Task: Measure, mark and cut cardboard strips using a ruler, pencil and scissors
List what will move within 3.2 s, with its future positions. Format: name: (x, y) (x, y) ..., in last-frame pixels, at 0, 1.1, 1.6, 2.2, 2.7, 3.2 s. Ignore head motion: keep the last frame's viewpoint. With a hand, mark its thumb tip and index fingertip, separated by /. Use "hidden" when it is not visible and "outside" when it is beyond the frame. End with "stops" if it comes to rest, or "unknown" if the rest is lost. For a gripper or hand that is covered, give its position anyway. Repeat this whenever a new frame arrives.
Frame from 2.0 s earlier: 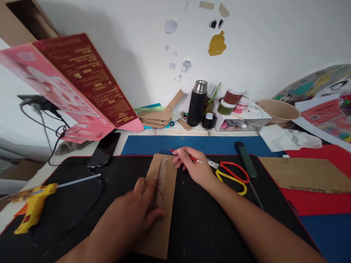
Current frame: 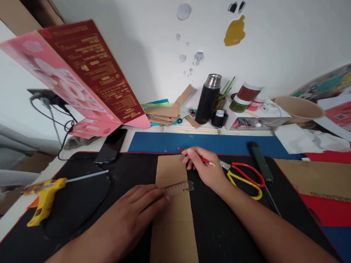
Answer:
brown cardboard strip: (173, 201) (174, 201) (181, 199) stops
clear plastic ruler: (163, 192) (163, 192) (168, 194) (169, 195) (162, 192) (156, 196)
red pencil: (198, 157) (196, 160) (194, 162) stops
left hand: (146, 209)/(171, 200) (143, 207)/(168, 196) (155, 210)/(175, 202) (149, 203)/(169, 193) (147, 194)/(162, 186) (142, 192)/(160, 181)
right hand: (188, 149)/(182, 156) (185, 153)/(180, 159) (183, 157)/(179, 161) stops

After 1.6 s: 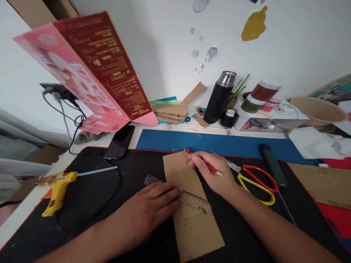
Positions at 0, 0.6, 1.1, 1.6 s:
clear plastic ruler: (177, 194) (178, 195) (171, 192) (166, 195)
left hand: (164, 209)/(184, 202) (158, 201)/(178, 193) (156, 193)/(171, 185) (152, 190)/(169, 180)

